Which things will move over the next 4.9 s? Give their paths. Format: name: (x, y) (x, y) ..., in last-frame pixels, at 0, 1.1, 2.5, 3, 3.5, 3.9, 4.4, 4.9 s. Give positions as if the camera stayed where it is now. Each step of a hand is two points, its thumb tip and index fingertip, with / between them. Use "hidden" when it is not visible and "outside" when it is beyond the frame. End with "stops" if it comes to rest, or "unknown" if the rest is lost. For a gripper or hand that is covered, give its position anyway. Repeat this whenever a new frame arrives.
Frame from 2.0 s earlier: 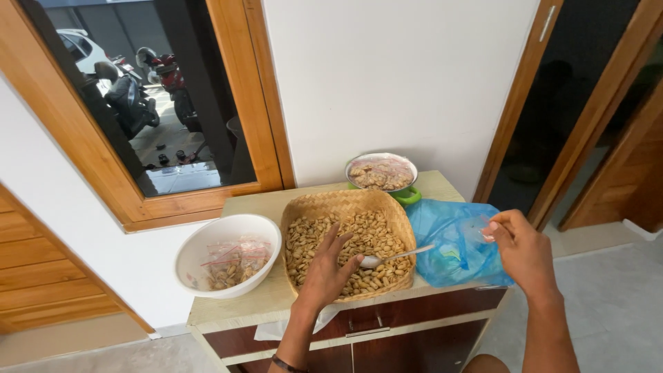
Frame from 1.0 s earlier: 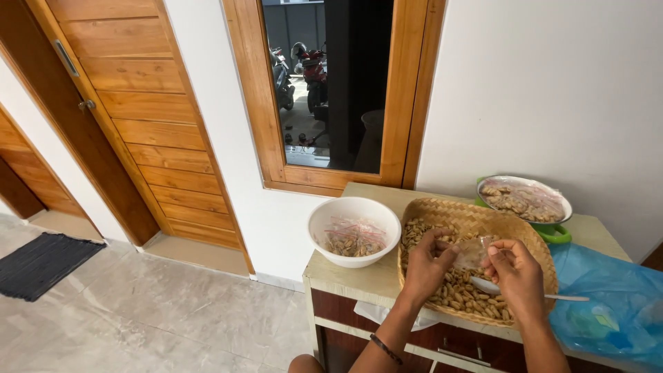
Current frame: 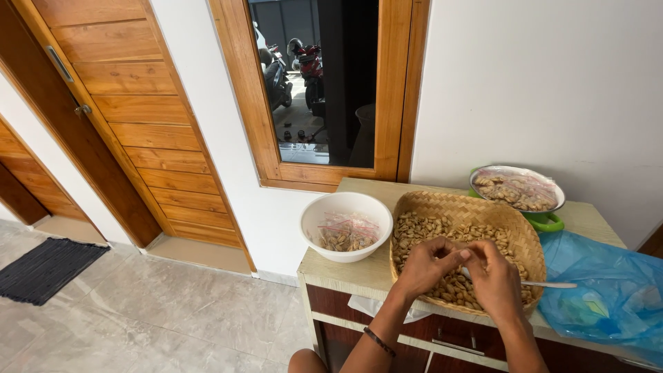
small clear zip bag: (462, 256) (460, 260) (461, 269) (458, 271) (458, 271) (455, 268) (461, 271) (460, 271)
left hand: (468, 253)/(464, 257) (462, 256)/(459, 262) (457, 256)/(459, 264) (457, 258)/(458, 268) (457, 260)/(458, 269) (460, 258)/(457, 266) (463, 259)/(461, 269) (458, 258)/(452, 269)
right hand: (465, 255)/(468, 251) (461, 265)/(457, 259) (468, 262)/(457, 261) (464, 263)/(454, 266) (461, 266)/(454, 268) (461, 269)/(455, 268) (464, 269)/(461, 274) (470, 267)/(459, 261)

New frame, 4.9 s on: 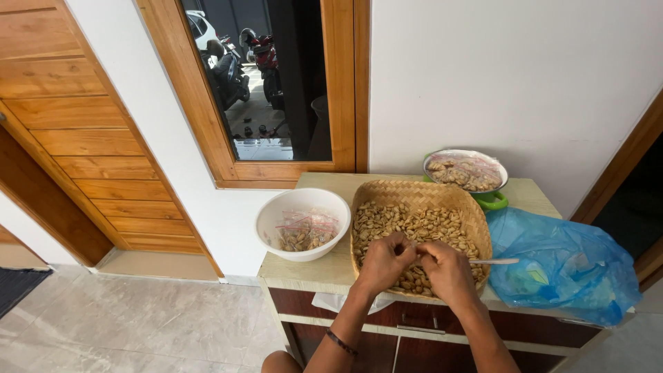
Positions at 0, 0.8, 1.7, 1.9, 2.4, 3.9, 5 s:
small clear zip bag: (416, 256) (421, 246) (413, 243) (410, 242) (405, 235) (402, 232) (374, 221)
metal spoon: (476, 261) (476, 261) (476, 261) (476, 261) (476, 261) (442, 238) (438, 228)
left hand: (413, 244)/(408, 255) (426, 254)/(427, 224) (425, 250)/(423, 220) (423, 250)/(421, 220) (419, 241)/(411, 215) (414, 237)/(407, 213) (387, 220)/(370, 201)
right hand: (426, 251)/(415, 247) (435, 243)/(418, 239) (432, 249)/(420, 251) (433, 248)/(418, 247) (489, 236)/(485, 227) (446, 235)/(440, 231) (454, 223)/(445, 221)

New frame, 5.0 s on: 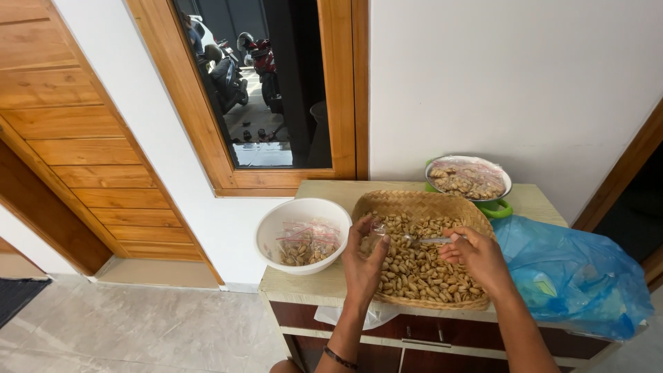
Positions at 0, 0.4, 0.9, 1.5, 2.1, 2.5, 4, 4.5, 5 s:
small clear zip bag: (372, 236) (377, 238) (388, 243) (388, 245) (392, 247) (391, 248) (392, 249) (400, 254) (405, 267)
metal spoon: (438, 240) (436, 236) (452, 219) (442, 219) (442, 228) (443, 229) (454, 268) (475, 275) (475, 275)
left hand: (385, 236)/(367, 215) (395, 238)/(376, 214) (404, 250)/(387, 217) (405, 252)/(390, 218) (405, 252)/(392, 220) (406, 251)/(392, 220) (406, 250)/(394, 217) (407, 255)/(403, 232) (409, 260)/(404, 246)
right hand: (454, 236)/(445, 233) (470, 230)/(456, 228) (485, 196)/(471, 202) (474, 192)/(460, 195) (483, 206)/(468, 203) (486, 207)/(469, 205) (456, 255)/(454, 235) (403, 255)/(399, 253) (412, 255)/(403, 257)

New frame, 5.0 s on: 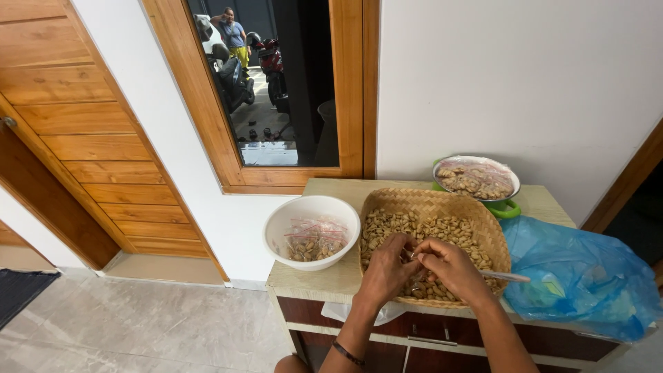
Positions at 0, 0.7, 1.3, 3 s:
small clear zip bag: (416, 264) (427, 276) (429, 275) (423, 266)
left hand: (421, 258)/(416, 244) (419, 254)/(420, 257) (392, 235)/(397, 230) (414, 248)/(417, 245)
right hand: (423, 253)/(413, 255) (436, 248)/(428, 252) (432, 254)/(434, 256) (429, 253)/(427, 256)

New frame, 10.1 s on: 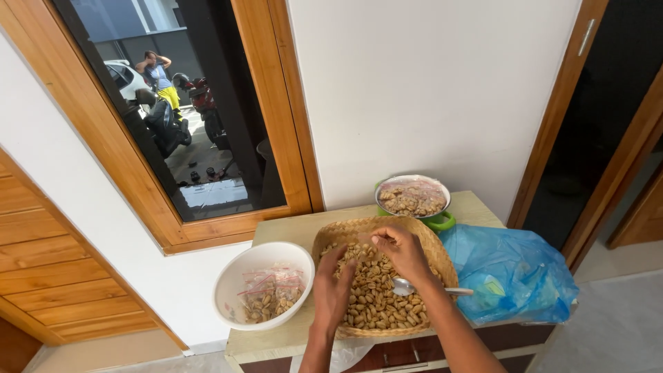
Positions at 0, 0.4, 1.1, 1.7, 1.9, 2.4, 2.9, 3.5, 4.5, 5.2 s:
small clear zip bag: (367, 246) (364, 257) (361, 248) (362, 246) (360, 246) (361, 250) (365, 250) (365, 259) (351, 250) (262, 291)
left hand: (353, 261)/(348, 246) (358, 246)/(365, 244) (363, 255)/(361, 245) (365, 257)/(362, 245) (363, 256)/(361, 244) (361, 255)/(359, 244) (365, 261)/(358, 243) (368, 257)/(367, 248) (340, 244)/(342, 243) (260, 293)/(261, 284)
right hand: (372, 238)/(371, 238) (367, 245)/(364, 248) (365, 258)/(363, 241) (368, 259)/(362, 239) (368, 258)/(363, 239) (364, 263)/(361, 238) (362, 264)/(359, 234) (370, 247)/(367, 247) (380, 243)/(377, 244) (375, 248)/(374, 249)

